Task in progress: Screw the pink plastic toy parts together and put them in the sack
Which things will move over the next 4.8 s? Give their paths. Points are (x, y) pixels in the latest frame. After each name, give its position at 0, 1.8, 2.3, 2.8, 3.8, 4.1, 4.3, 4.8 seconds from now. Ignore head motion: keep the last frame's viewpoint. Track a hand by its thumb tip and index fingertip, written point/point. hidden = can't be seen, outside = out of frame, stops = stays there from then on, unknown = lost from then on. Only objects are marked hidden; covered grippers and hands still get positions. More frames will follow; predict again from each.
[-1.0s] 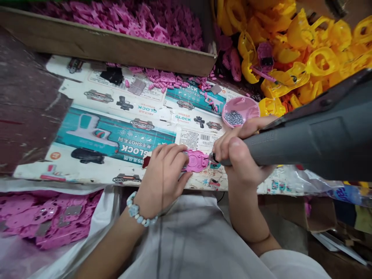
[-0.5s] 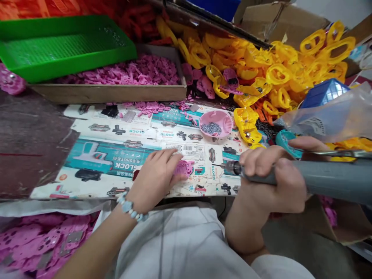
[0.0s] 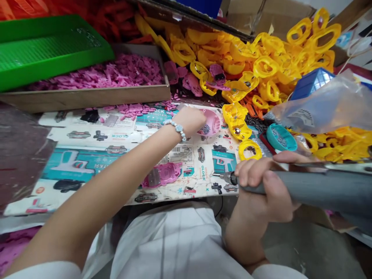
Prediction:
pink plastic toy body: (162, 175) (153, 175) hidden hidden hidden hidden hidden hidden
pink plastic toy body: hidden hidden hidden hidden (103, 172) (109, 177) (109, 176) (95, 177)
left hand: (197, 122)/(198, 124) (159, 183)/(159, 179) unknown

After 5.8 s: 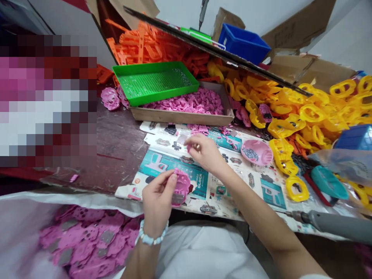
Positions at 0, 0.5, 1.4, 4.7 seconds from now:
grey electric screwdriver: (338, 226) (338, 226) (338, 226) (349, 178)
pink plastic toy body: (180, 187) (194, 190) (212, 191) (239, 196)
left hand: (175, 175)/(176, 172) (189, 175)/(188, 171) (209, 185)/(211, 178) (239, 213)/(242, 210)
right hand: (190, 149)/(183, 148) (222, 188)/(209, 186) (216, 189)/(214, 187) (274, 168)/(277, 165)

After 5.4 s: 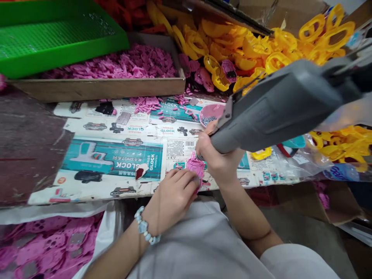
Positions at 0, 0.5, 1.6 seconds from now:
grey electric screwdriver: (279, 109) (357, 140) (331, 154)
left hand: (197, 189)/(201, 184) (204, 132)/(206, 135) (205, 132)/(202, 139)
right hand: (197, 135)/(204, 136) (289, 136)/(296, 134) (282, 142)/(291, 136)

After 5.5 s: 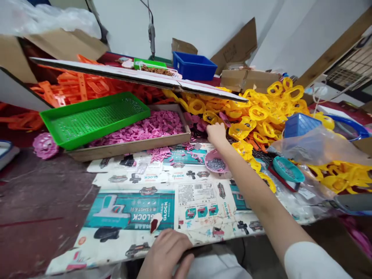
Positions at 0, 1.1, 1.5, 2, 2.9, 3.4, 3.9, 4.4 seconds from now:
pink plastic toy body: hidden (164, 236) (163, 234) (163, 233) (141, 249) (139, 249) (176, 229) (178, 227)
small pink plastic piece: hidden hidden hidden hidden hidden (188, 202) (190, 202) (178, 210)
left hand: (184, 251)/(192, 252) (153, 227)/(162, 220) (157, 227)/(162, 217) (159, 228)/(164, 220) (136, 238)/(141, 236) (137, 230)/(140, 227) (171, 213)/(172, 208) (173, 218)/(175, 209)
right hand: (206, 131)/(208, 130) (174, 167)/(171, 168) (163, 222)/(159, 227) (166, 223)/(165, 226) (150, 155)/(148, 158) (196, 200)/(192, 209) (193, 207)/(188, 205) (187, 221)/(178, 219)

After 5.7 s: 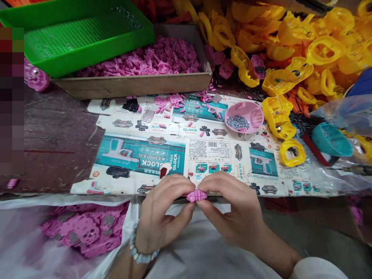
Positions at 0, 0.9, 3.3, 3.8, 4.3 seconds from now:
grey electric screwdriver: (343, 174) (343, 174) hidden outside outside
pink plastic toy body: (196, 196) (197, 205) (211, 175) (219, 175) (219, 175)
left hand: (191, 200)/(197, 194) (195, 212)/(201, 206) (203, 181)/(202, 184) (229, 140)/(233, 145) (241, 121)/(238, 127)
right hand: (199, 200)/(198, 198) (206, 211)/(199, 209) unknown

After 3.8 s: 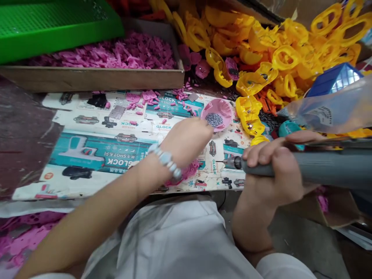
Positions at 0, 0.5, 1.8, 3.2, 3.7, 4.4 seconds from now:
grey electric screwdriver: (314, 167) (320, 174) hidden outside outside outside
pink toy body with black insert: (231, 68) (231, 68) (231, 68) (231, 68) (238, 47) (127, 157)
left hand: (199, 136)/(204, 142) (212, 119)/(210, 124) (178, 179)/(176, 176) (114, 194)/(105, 181) (138, 169)/(140, 165) (121, 166)/(114, 153)
right hand: (280, 149)/(302, 144) (281, 157)/(305, 148) unknown

